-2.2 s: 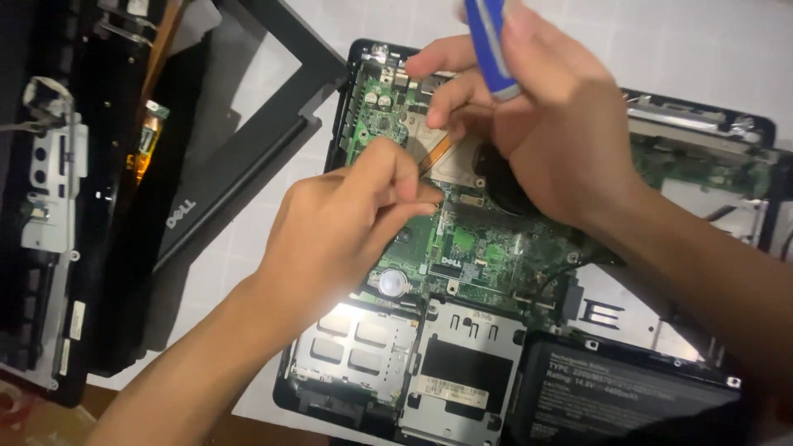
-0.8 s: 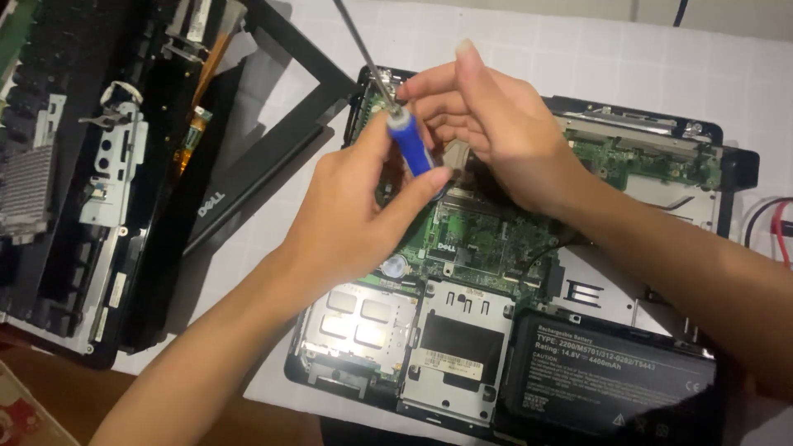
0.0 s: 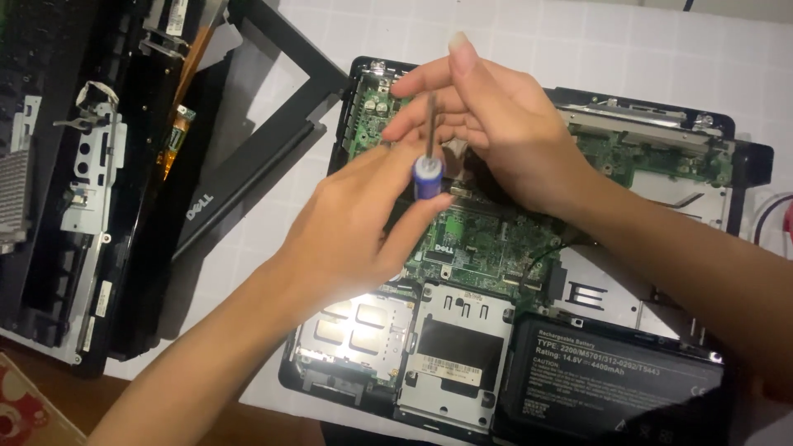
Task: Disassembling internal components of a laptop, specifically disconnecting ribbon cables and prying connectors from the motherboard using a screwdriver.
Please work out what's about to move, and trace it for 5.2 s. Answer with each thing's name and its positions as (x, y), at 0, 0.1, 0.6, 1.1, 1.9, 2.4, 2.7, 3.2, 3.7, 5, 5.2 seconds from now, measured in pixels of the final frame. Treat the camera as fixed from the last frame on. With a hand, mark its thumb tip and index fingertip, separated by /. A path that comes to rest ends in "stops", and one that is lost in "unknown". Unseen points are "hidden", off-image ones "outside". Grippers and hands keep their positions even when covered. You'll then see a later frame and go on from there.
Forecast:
blue-handled screwdriver: (429, 171) (419, 183) (434, 188) (336, 131) (270, 92) (269, 95) (260, 90) (232, 96) (249, 96) (500, 60) (509, 58)
left hand: (446, 199)/(439, 178) (445, 194)/(448, 188) (443, 212)/(451, 178) (414, 157)/(407, 136) (341, 121)/(330, 100) (341, 130)/(331, 106) (332, 123)/(322, 101) (295, 119)/(283, 89) (325, 134)/(313, 105) (427, 193)/(433, 180) (421, 199)/(437, 182)
right hand: (456, 47)/(393, 96) (453, 49)/(393, 96) (452, 50)/(392, 101) (454, 59)/(398, 98) (449, 213)/(434, 209) (433, 218)/(424, 215) (442, 200)/(426, 218) (440, 194)/(420, 188) (433, 193)/(433, 204) (528, 40)/(480, 55) (534, 40)/(488, 67)

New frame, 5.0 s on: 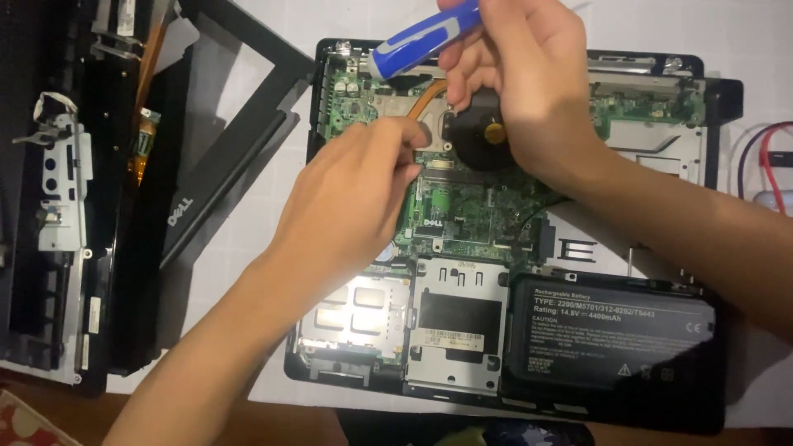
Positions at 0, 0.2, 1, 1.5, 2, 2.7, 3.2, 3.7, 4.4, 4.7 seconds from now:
blue-handled screwdriver: (463, 17) (471, 14) (479, 15) (458, 66) (420, 91) (414, 47) (420, 22) (413, 56) (417, 32) (410, 50)
left hand: (409, 164)/(413, 150) (404, 171)/(417, 152) (405, 157)/(412, 157) (382, 135)/(393, 103) (417, 159)/(412, 114) (307, 73)/(307, 44) (309, 75)/(306, 41) (317, 82)/(309, 47) (318, 85)/(311, 51) (317, 80)/(309, 45)
right hand: outside/(443, 15) outside/(452, 26) outside/(451, 13) (461, 28)/(447, 67) (415, 34)/(388, 74) outside/(418, 86) outside/(414, 120) (349, 40)/(413, 156) (350, 3)/(400, 130) (347, 40)/(396, 134)

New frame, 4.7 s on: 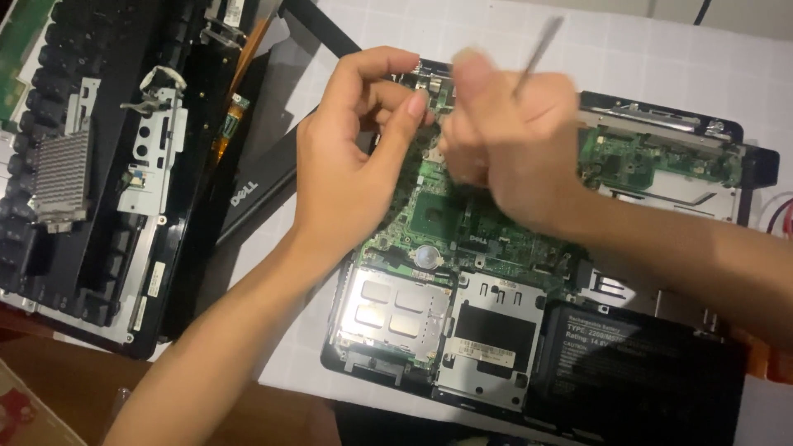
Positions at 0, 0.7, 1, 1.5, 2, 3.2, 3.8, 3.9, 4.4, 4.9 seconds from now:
blue-handled screwdriver: (517, 88) (530, 93) (523, 99) (495, 128) (561, 98) (563, 97) (561, 95) (558, 97) (567, 93) (571, 91)
left hand: (416, 99)/(412, 66) (419, 108)/(415, 76) (423, 107)/(415, 73) (420, 111)/(427, 86) (459, 200)/(464, 196) (469, 190)/(464, 194) (474, 195)/(474, 187) (478, 193)/(476, 187) (468, 187)/(482, 181) (458, 192)/(477, 180)
right hand: (464, 70)/(480, 158) (493, 164)/(472, 139) (471, 85)/(479, 174) outside/(549, 63) (620, 12)/(521, 67) (598, 40)/(522, 68) (595, 42)/(518, 64) (591, 44)/(515, 69) (603, 42)/(528, 80) (603, 45)/(540, 81)

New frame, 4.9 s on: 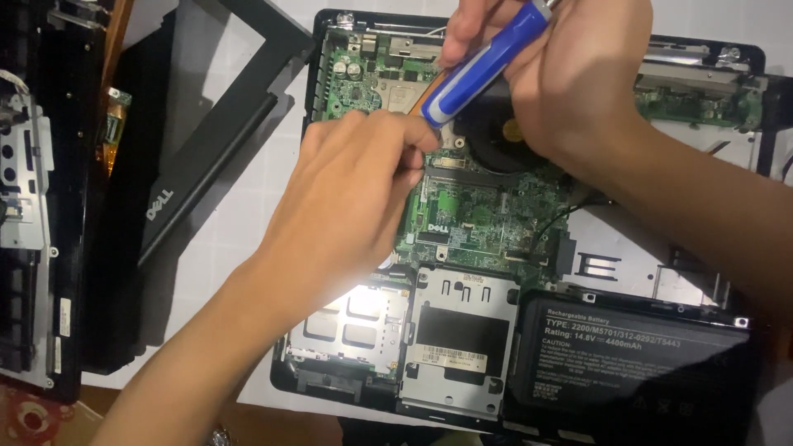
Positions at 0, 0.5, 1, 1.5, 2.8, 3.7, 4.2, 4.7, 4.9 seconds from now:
blue-handled screwdriver: (528, 22) (526, 24) (526, 26) (525, 26) (508, 31) (524, 25) stops
left hand: (406, 168)/(426, 151) (417, 163)/(416, 150) (407, 167)/(419, 160) (404, 166)/(422, 161) (364, 167)/(404, 172) (412, 167)/(420, 160) (398, 170)/(414, 169) (398, 175)/(422, 153) (409, 172)/(427, 154)
right hand: outside/(487, 13) outside/(484, 17) outside/(484, 14) outside/(484, 19) outside/(482, 12) outside/(478, 12) outside/(478, 23) outside outside

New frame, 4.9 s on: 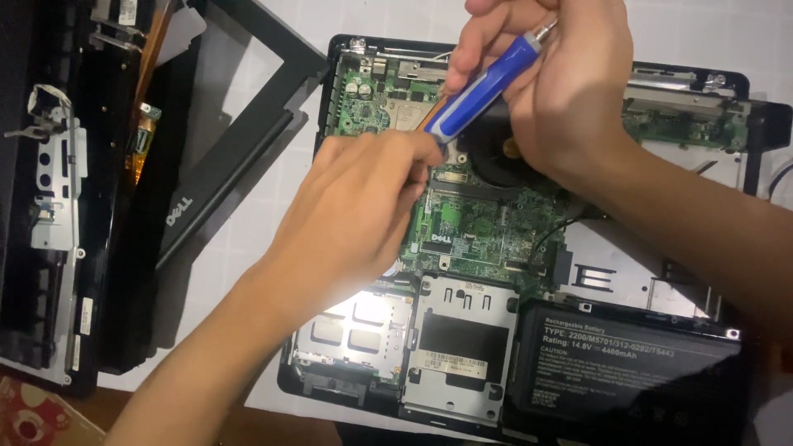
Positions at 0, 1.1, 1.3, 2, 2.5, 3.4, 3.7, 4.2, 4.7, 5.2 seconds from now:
left hand: (414, 183)/(431, 166) (414, 182)/(426, 168) (411, 184)/(423, 165) (406, 190)/(427, 165) (412, 186)/(428, 169) (420, 186)/(429, 162) (415, 184)/(433, 160) (417, 177)/(434, 163) (401, 193)/(430, 160) (414, 180)/(434, 168)
right hand: outside/(479, 15) outside/(480, 15) outside/(479, 16) outside/(479, 12) outside/(480, 16) outside/(474, 17) outside/(450, 9) outside outside/(443, 4) outside/(442, 9)

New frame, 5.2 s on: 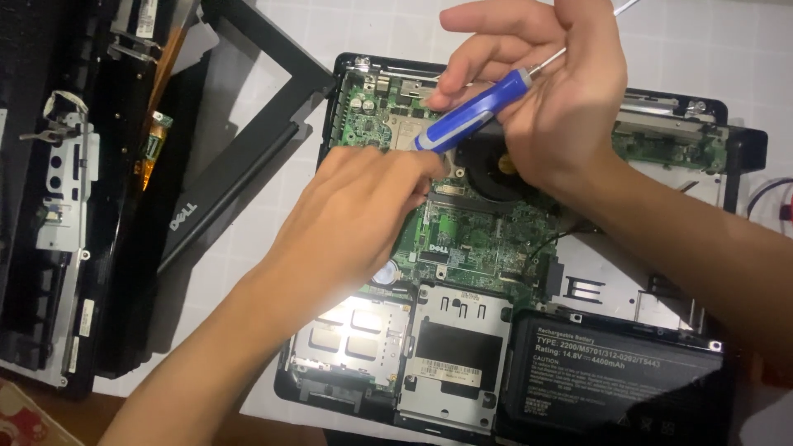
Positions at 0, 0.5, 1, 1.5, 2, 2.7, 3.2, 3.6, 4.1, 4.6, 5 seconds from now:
blue-handled screwdriver: (513, 85) (507, 84) (498, 88) (435, 166) (385, 227) (391, 243) (382, 231) (392, 235) (390, 238) (386, 238) (389, 231)
left hand: (413, 192)/(432, 181) (412, 188)/(401, 153) (386, 190)/(371, 140) (268, 84)/(247, 64) (253, 81)/(241, 65) (249, 79)/(241, 65) stops
right hand: outside/(443, 35) outside/(440, 33) outside/(437, 40) (374, 225)/(372, 223) (350, 257)/(347, 255) (383, 244)/(355, 250) (372, 244)/(345, 249) (387, 245)/(349, 240) (368, 253)/(351, 246) (393, 241)/(353, 250) (375, 248)/(345, 244)

